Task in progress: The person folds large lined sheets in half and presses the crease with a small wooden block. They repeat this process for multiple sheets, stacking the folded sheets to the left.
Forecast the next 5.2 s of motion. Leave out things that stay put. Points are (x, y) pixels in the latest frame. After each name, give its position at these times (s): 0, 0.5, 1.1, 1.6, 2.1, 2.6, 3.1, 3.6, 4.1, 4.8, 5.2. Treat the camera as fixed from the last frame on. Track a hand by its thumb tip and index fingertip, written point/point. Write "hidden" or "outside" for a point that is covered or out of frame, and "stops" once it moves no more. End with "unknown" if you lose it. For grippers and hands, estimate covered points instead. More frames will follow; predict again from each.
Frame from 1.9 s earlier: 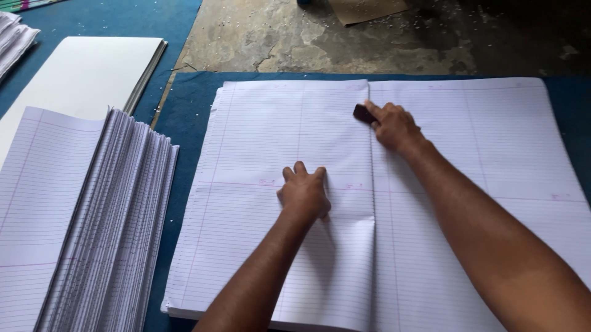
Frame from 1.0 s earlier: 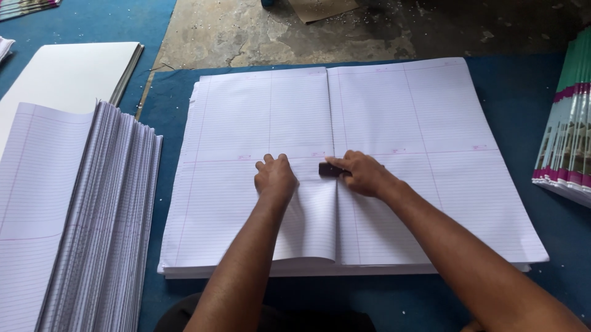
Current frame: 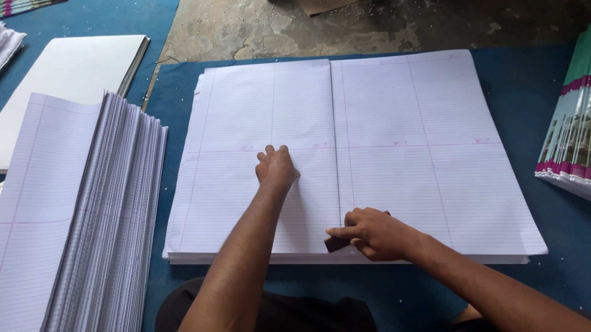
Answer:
small dark wooden block: (343, 240) (355, 201) (417, 162) (437, 174) stops
folded lined paper sheets: (260, 155) (260, 155) (260, 155) (260, 155) (270, 153) (304, 151) (325, 155) (313, 153) (311, 153) (296, 153) (296, 152)
left hand: (294, 175)/(285, 160) (294, 175)/(284, 159) (298, 174)/(284, 159) (300, 173)/(284, 164) (256, 167)/(253, 163) (231, 170)/(216, 167) (263, 172)/(255, 166) (256, 171)/(256, 167) (259, 168)/(260, 165) (266, 164)/(260, 163) (266, 164)/(261, 163)
right hand: (354, 241)/(328, 236) (362, 210)/(343, 191) (421, 169)/(420, 156) (344, 164)/(353, 153) (329, 145)/(333, 155) (370, 141)/(372, 152) (370, 141)/(380, 140) (342, 159)/(338, 142) (323, 163)/(340, 132) (297, 165)/(314, 137) (295, 165)/(313, 138)

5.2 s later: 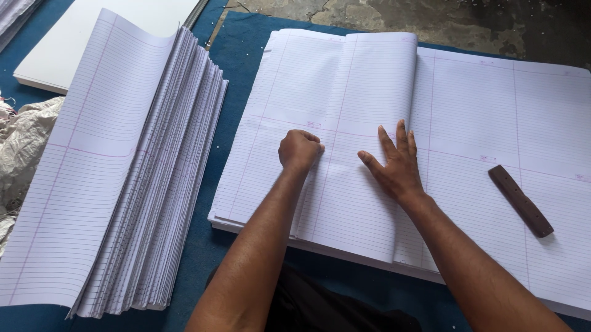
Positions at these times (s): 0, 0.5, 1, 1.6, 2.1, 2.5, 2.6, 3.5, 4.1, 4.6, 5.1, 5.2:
small dark wooden block: (521, 201) (521, 201) (521, 201) (521, 201) (522, 201) (457, 158) (429, 150) (404, 151) (408, 99) (414, 64) (420, 48) (421, 49)
left hand: (323, 146)/(317, 144) (323, 145)/(319, 145) (326, 143)/(329, 145) (336, 155)/(336, 147) (342, 170)/(334, 147) (345, 168)/(349, 123) (345, 168)/(350, 124) (344, 169)/(349, 128) (345, 171)/(349, 133) (343, 172)/(349, 131) stops
right hand: (359, 156)/(381, 130) (354, 162)/(378, 133) (367, 150)/(382, 131) (503, 180)/(517, 157) (502, 204)/(514, 189) (451, 166)/(448, 163) (425, 154)/(417, 143) (403, 166)/(394, 146) (406, 116)/(403, 96) (412, 80)/(416, 61) (417, 64)/(424, 48) (417, 66)/(425, 49)

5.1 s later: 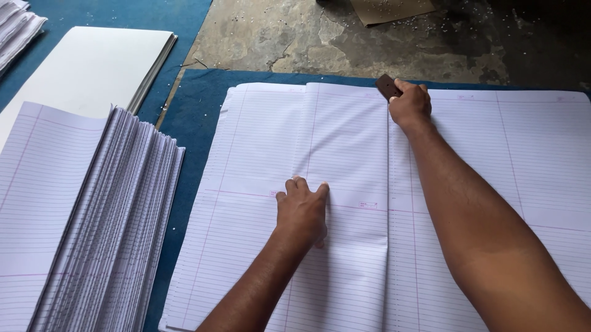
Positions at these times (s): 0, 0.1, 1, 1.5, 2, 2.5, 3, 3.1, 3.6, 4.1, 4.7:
small dark wooden block: (390, 89) (391, 91) (387, 156) (385, 200) (386, 245) (381, 302) outside outside outside outside outside
folded lined paper sheets: (342, 205) (342, 206) (334, 203) (332, 199) (333, 196) (329, 198) (331, 202) (332, 202) (327, 205) (327, 206) (327, 201)
left hand: (318, 243)/(322, 187) (318, 242)/(323, 186) (315, 242)/(319, 184) (303, 226)/(311, 214) (319, 258)/(312, 200) (317, 259)/(309, 201) (319, 257)/(300, 214) (319, 257)/(299, 213) (315, 256)/(294, 213) stops
right hand: (392, 100)/(398, 81) (393, 102)/(399, 82) (385, 158)/(379, 137) (387, 194)/(375, 171) (384, 227)/(372, 202) (382, 266)/(363, 242) (382, 320)/(358, 295) (381, 327)/(359, 303) outside/(360, 325) outside (524, 284)/(506, 244)

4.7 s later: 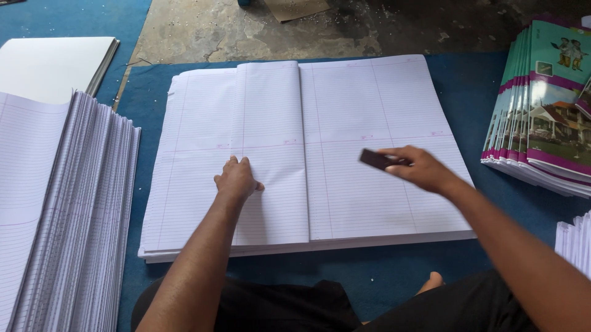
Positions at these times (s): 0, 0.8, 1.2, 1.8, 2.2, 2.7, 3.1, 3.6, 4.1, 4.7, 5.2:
small dark wooden block: (382, 161) (485, 199) (487, 206) stops
folded lined paper sheets: (269, 148) (264, 147) (258, 149) (284, 135) (332, 133) (317, 148) (312, 149) (255, 131) (101, 128) outside (14, 215)
left hand: (263, 186)/(245, 160) (305, 184)/(281, 162) (289, 174)/(276, 147) (299, 134)/(294, 125) (311, 117)/(316, 109) (294, 168)/(293, 169) (290, 173)/(278, 169) (229, 155)/(222, 151) (69, 162)/(61, 154) outside outside
right hand: (388, 171)/(379, 153) (486, 196)/(487, 195) (470, 181)/(475, 179) (400, 163)/(405, 154) (367, 155)/(363, 164) (345, 182)/(348, 184) (333, 189)/(342, 181) (272, 178)/(282, 165) (120, 190)/(137, 175) outside/(40, 232) (27, 289)/(68, 227)

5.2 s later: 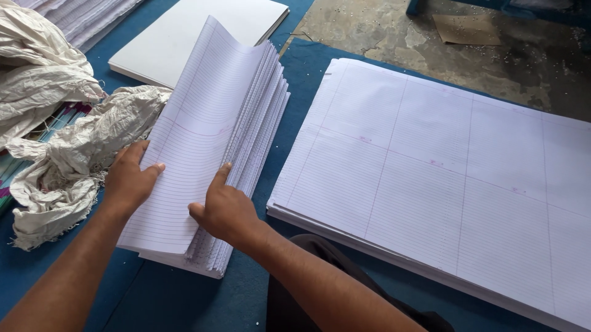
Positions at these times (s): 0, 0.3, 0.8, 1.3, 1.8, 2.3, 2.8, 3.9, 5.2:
bunch of large lined sheets: (460, 174) (460, 174) (460, 174) (460, 174) (460, 174) (460, 174) (460, 174) (466, 175) (478, 175)
left hand: (160, 168)/(144, 145) (158, 169)/(141, 140) (218, 136)/(211, 107) (370, 180)/(368, 163) (419, 224)/(414, 205) (494, 250)/(493, 228) (519, 265)/(526, 247) (532, 271)/(539, 248) (544, 265)/(539, 256)
right hand: (193, 206)/(230, 166) (192, 208)/(231, 169) (249, 181)/(268, 162) (379, 208)/(385, 197) (452, 237)/(457, 215) (528, 255)/(534, 233) outside outside outside

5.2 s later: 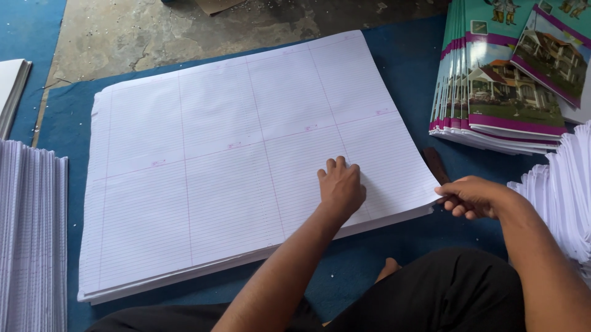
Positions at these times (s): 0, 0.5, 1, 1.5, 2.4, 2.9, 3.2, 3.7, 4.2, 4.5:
bunch of large lined sheets: (260, 146) (266, 143) (269, 141) (270, 144) (269, 141) stops
left hand: (356, 188)/(353, 181) (388, 161)/(386, 160) (379, 149)/(379, 153) (364, 133)/(375, 137) (341, 111)/(356, 117) (337, 108)/(353, 112) (352, 100)/(356, 107) (372, 102)/(357, 106) (371, 108)/(366, 107) (375, 119)/(351, 99)
right hand: (438, 190)/(445, 202) (435, 184)/(440, 195) (427, 188)/(439, 202) (404, 214)/(413, 216) (424, 217)/(435, 220) (426, 215)/(440, 217) (423, 216)/(437, 219) stops

